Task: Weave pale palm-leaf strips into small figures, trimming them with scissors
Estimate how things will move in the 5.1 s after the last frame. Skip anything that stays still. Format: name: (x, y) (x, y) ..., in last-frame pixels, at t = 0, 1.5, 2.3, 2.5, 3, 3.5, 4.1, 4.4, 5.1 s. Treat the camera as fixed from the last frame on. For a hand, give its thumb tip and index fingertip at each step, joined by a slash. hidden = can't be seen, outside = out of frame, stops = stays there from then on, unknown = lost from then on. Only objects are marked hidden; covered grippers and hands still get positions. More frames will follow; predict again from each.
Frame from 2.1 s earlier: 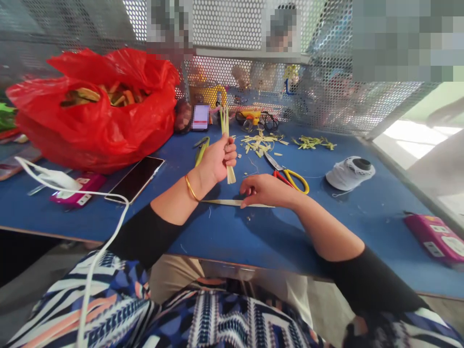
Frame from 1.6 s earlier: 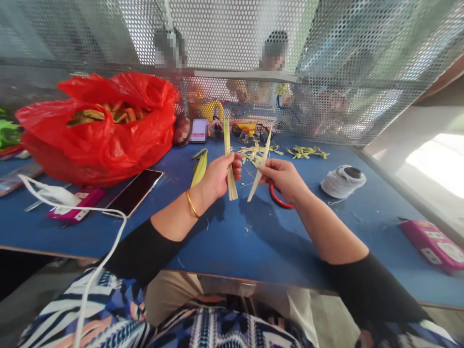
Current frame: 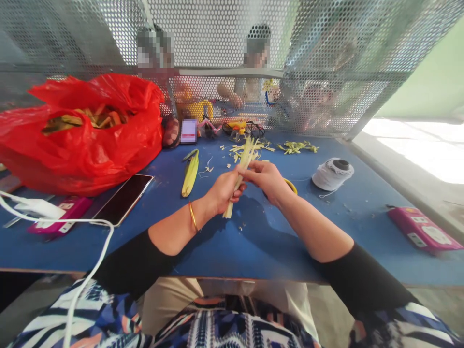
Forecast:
bunch of pale palm-leaf strips: (239, 178) (228, 180) (225, 176) (219, 177) (221, 193) (223, 194) (222, 195) (224, 196) (227, 209)
spool of white thread: (333, 174) (333, 174) (333, 174) (333, 174) (333, 174) (333, 174) (333, 174) (323, 175) (318, 173)
left hand: (244, 166)/(247, 180) (242, 174)/(241, 184) (244, 171)/(246, 180) (242, 170)/(242, 180) (241, 171)/(242, 177) (242, 173)/(244, 179) (241, 175)/(243, 181) (242, 179)/(243, 182) (248, 189)/(250, 192)
right hand: (235, 170)/(242, 173) (239, 168)/(247, 171) (244, 162)/(249, 166) (244, 162)/(247, 166) (301, 178)/(295, 177) (298, 175)/(293, 176) (294, 167)/(288, 163) (268, 186)/(265, 187) (253, 201)/(256, 203)

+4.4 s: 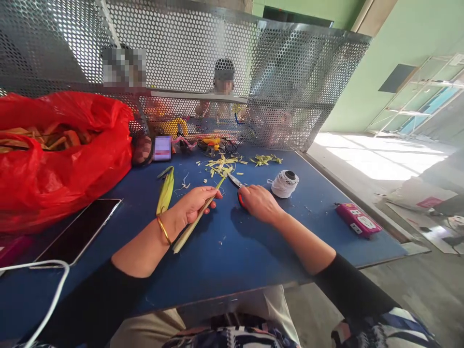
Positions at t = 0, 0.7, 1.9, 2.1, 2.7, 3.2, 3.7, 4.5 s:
bunch of pale palm-leaf strips: (202, 212) (206, 225) (195, 212) (194, 211) (195, 211) (194, 210) (192, 208) (203, 203)
scissors with red and yellow handles: (242, 190) (242, 190) (249, 198) (270, 207) (267, 204) (273, 208) (263, 202) (263, 206)
left hand: (219, 193)/(220, 196) (225, 202)/(227, 205) (208, 186)/(210, 187) (208, 186)/(210, 186) (209, 186)/(210, 188) (208, 186)/(209, 186) (207, 183)/(209, 185) (228, 192)/(226, 201)
right hand: (244, 197)/(241, 198) (230, 213)/(234, 214) (259, 209)/(255, 194) (262, 210)/(262, 208) (261, 194)/(259, 205) (269, 199)/(263, 212) (254, 203)/(260, 203) (223, 184)/(227, 189)

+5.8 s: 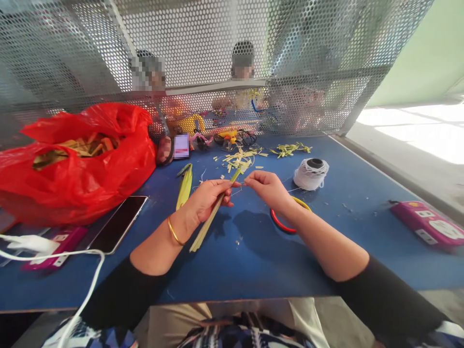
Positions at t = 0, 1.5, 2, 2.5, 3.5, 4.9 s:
bunch of pale palm-leaf strips: (217, 207) (206, 201) (217, 193) (213, 196) (215, 204) (211, 209)
right hand: (244, 179)/(246, 187) (238, 195)/(241, 205) (236, 183)/(245, 193) (235, 190)/(238, 201) (241, 179)/(245, 185) (236, 186)/(240, 196)

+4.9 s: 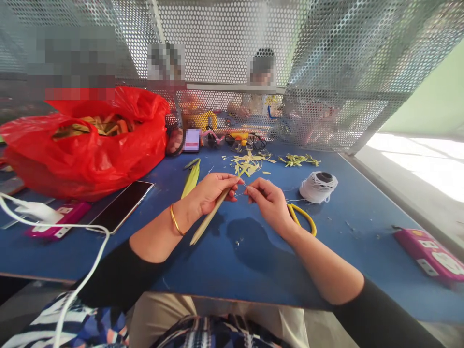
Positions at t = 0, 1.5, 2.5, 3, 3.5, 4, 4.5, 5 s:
bunch of pale palm-leaf strips: (217, 205) (218, 216) (251, 240) (241, 245) stops
left hand: (241, 181)/(242, 184) (239, 199)/(238, 203) (236, 196)/(237, 202) (238, 193)/(240, 199) (246, 209)/(245, 204) (247, 206)/(244, 203) (251, 204)/(243, 201) (249, 200)/(243, 199)
right hand: (246, 187)/(248, 197) (247, 192)/(248, 198) (242, 194)/(244, 200) (237, 199)/(242, 204) (240, 201)/(242, 206) (248, 195)/(247, 197) (246, 203)/(241, 200) (247, 198)/(246, 201)

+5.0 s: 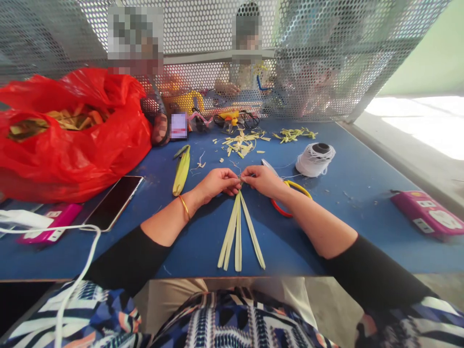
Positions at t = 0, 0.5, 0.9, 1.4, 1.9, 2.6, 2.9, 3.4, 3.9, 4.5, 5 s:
bunch of pale palm-leaf strips: (238, 226) (236, 221) (236, 221) (236, 221) (237, 221) (239, 207) (235, 208) (234, 212) (236, 213) (235, 217) (236, 218)
left hand: (244, 182)/(237, 181) (241, 182)/(234, 180) (242, 184)/(235, 181) (232, 182)/(236, 183) (234, 179)/(236, 181) (228, 176)/(227, 179) (229, 172)/(225, 174) (231, 172)/(229, 173) (233, 174)/(230, 175) (238, 176)/(235, 178) (238, 179)/(239, 179)
right hand: (242, 180)/(241, 182) (235, 188)/(244, 192) (247, 176)/(241, 170) (244, 182)/(236, 180) (240, 183)/(233, 182) (242, 177)/(243, 179) (242, 177)/(244, 179) (235, 175)/(241, 177) (236, 175)/(242, 178) (231, 176)/(240, 180) (234, 173)/(240, 178)

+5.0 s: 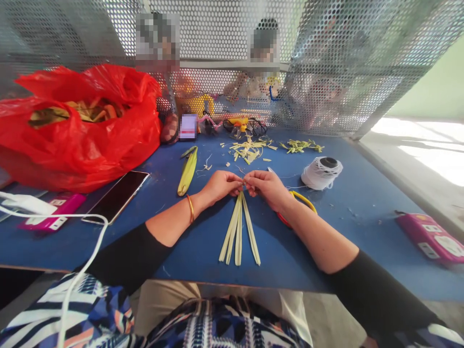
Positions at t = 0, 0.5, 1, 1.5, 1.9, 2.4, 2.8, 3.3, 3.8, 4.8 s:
bunch of pale palm-leaf strips: (239, 224) (238, 225) (238, 223) (238, 222) (238, 221) (236, 221) (237, 224) (238, 219) (235, 210) (234, 218)
left hand: (243, 185)/(244, 186) (247, 185)/(243, 187) (247, 184)/(243, 184) (242, 186)/(242, 183) (241, 186)/(242, 184) (237, 183)/(240, 183) (242, 181)/(242, 183) (241, 180)/(241, 182) (232, 179)/(231, 182) (239, 176)/(237, 180)
right hand: (242, 180)/(247, 184) (250, 174)/(246, 171) (242, 188)/(247, 192) (243, 193)/(247, 196) (248, 188)/(240, 177) (248, 190)/(238, 180) (245, 187)/(239, 185) (247, 182)/(248, 184) (246, 182)/(248, 183) (242, 183)/(246, 186)

